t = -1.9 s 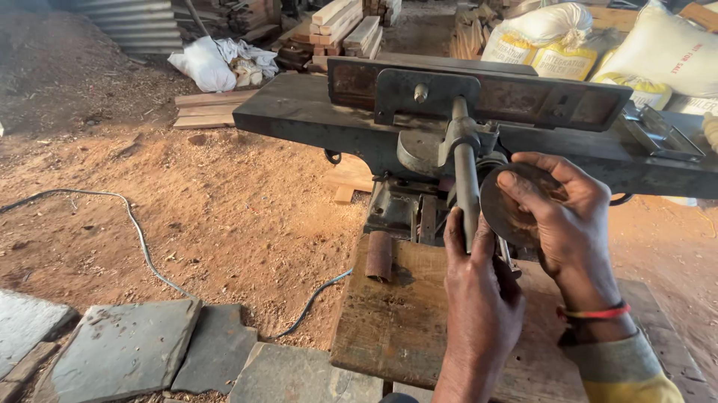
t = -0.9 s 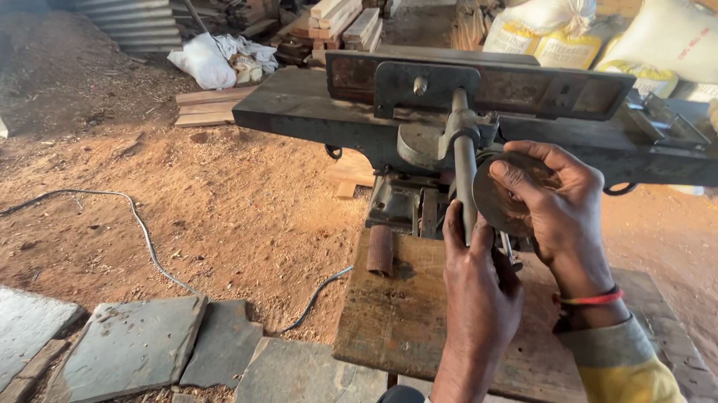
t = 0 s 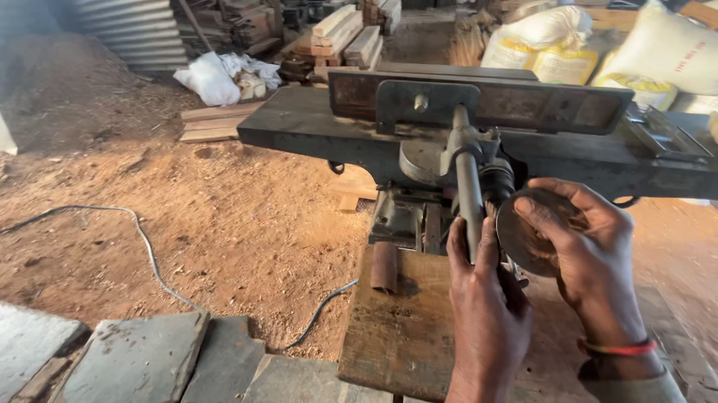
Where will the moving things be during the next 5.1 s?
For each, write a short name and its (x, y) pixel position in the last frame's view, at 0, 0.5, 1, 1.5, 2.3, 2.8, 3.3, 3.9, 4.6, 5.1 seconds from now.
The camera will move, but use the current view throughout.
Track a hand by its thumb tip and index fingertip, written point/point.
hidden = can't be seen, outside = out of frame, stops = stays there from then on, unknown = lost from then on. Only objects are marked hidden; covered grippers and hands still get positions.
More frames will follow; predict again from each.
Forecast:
dark round grinding disc: (542, 233) (528, 211) (544, 231) (536, 219) (533, 217) (551, 242) (537, 222) (549, 242) (551, 238) (529, 215)
left hand: (502, 281)/(483, 211) (502, 276)/(487, 208) (502, 278)/(484, 219) (502, 279)/(490, 215) (506, 283)/(496, 219) (503, 280)/(487, 215) (504, 282)/(489, 216) stops

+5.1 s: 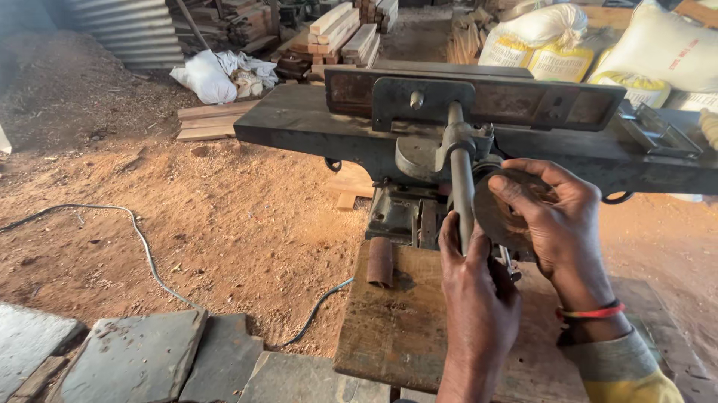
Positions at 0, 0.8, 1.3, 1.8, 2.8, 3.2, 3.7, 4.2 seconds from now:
dark round grinding disc: (516, 209) (518, 216) (528, 236) (537, 236) (524, 222) (530, 228) (530, 243) (525, 254)
left hand: (492, 269)/(482, 210) (490, 271)/(477, 213) (494, 273)/(475, 208) (491, 269)/(473, 209) (488, 270)/(471, 207) (494, 285)/(473, 213) (491, 264)/(474, 214) (515, 285)/(481, 213)
right hand: (501, 188)/(510, 168) (504, 192)/(512, 174) (507, 205)/(512, 188) (519, 207)/(524, 190) (504, 198)/(514, 179) (509, 202)/(516, 181) (524, 225)/(535, 203) (512, 237)/(523, 213)

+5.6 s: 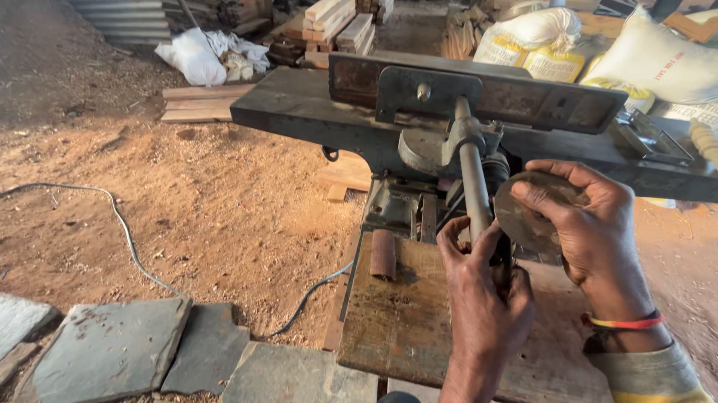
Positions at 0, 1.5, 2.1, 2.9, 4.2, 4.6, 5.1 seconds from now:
dark round grinding disc: (541, 213) (557, 225) (545, 216) (551, 217) (568, 200) (563, 243) (542, 213)
left hand: (510, 277)/(498, 217) (511, 272)/(499, 212) (508, 268)/(499, 210) (509, 278)/(495, 218) (510, 267)/(497, 219) (518, 264)/(505, 213) (512, 268)/(507, 212)
right hand: (525, 198)/(536, 173) (536, 202)/(546, 177) (528, 193)/(536, 171) (531, 190)/(538, 169) (554, 175)/(562, 154) (545, 221)/(556, 197) (524, 198)/(536, 172)

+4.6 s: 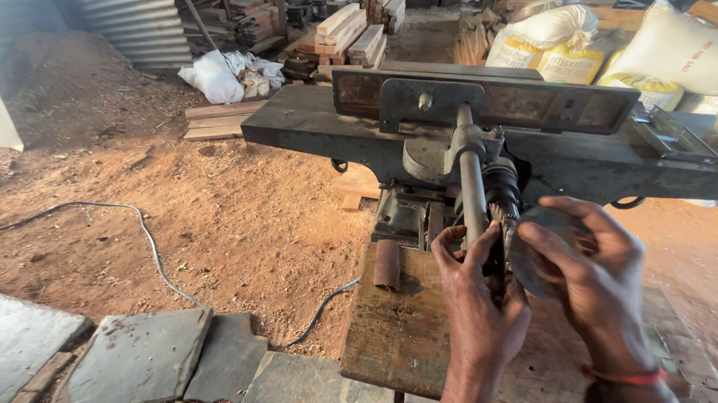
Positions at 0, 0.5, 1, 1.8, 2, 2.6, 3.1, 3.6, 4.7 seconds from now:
dark round grinding disc: (554, 252) (532, 222) (553, 245) (588, 222) (579, 227) (535, 218) (545, 227) (575, 231) (531, 216)
right hand: (534, 230)/(547, 205) (512, 207)/(524, 179) (526, 219)/(540, 193) (587, 201)/(591, 178) (571, 207)/(578, 183) (518, 198)/(529, 177) (521, 195)/(530, 174) (564, 206)/(569, 185) (515, 194)/(522, 172)

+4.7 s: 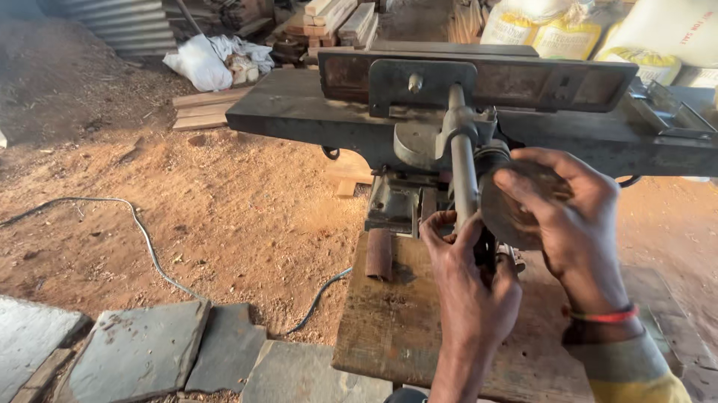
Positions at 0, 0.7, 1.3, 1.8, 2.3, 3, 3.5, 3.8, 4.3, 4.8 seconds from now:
dark round grinding disc: (525, 206) (524, 205) (535, 219) (525, 213) (543, 232) (538, 235) (534, 215) (530, 211) (533, 219) (537, 220)
right hand: (508, 184)/(516, 160) (507, 181)/(515, 160) (513, 191)/(519, 172) (510, 187)/(519, 164) (522, 201)/(530, 177) (518, 199)/(525, 179) (514, 189)/(524, 167) (510, 187)/(516, 166) (518, 192)/(526, 170) (517, 188)/(522, 172)

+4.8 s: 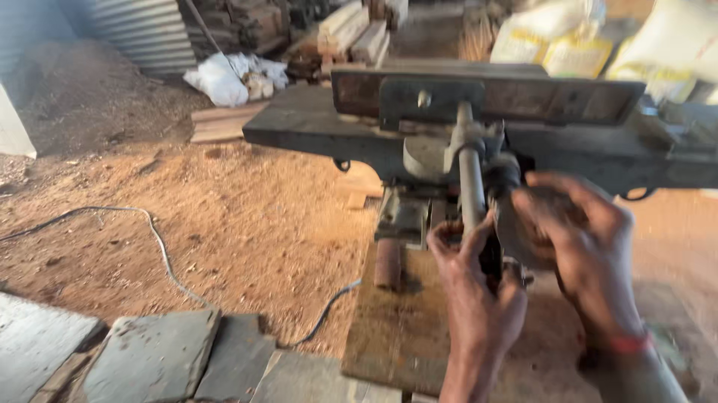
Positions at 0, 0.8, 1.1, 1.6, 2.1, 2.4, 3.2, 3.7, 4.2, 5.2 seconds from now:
dark round grinding disc: (541, 228) (517, 200) (570, 230) (560, 260) (539, 236) (543, 245) (535, 216) (539, 239) (535, 224) (544, 243)
left hand: (501, 271)/(492, 212) (496, 265)/(489, 219) (501, 260)/(486, 221) (501, 275)/(488, 220) (498, 277)/(489, 221) (496, 279)/(489, 221) (499, 273)/(486, 218) (498, 277)/(483, 221) (503, 274)/(490, 222) (504, 282)/(493, 227)
right hand: (520, 197)/(525, 181) (500, 178)/(506, 162) (575, 202)/(578, 186) (544, 232)/(552, 206) (516, 207)/(525, 185) (519, 206)/(525, 184) (517, 193)/(521, 176) (522, 212)/(528, 192) (512, 196)/(519, 176) (525, 212)/(528, 193)

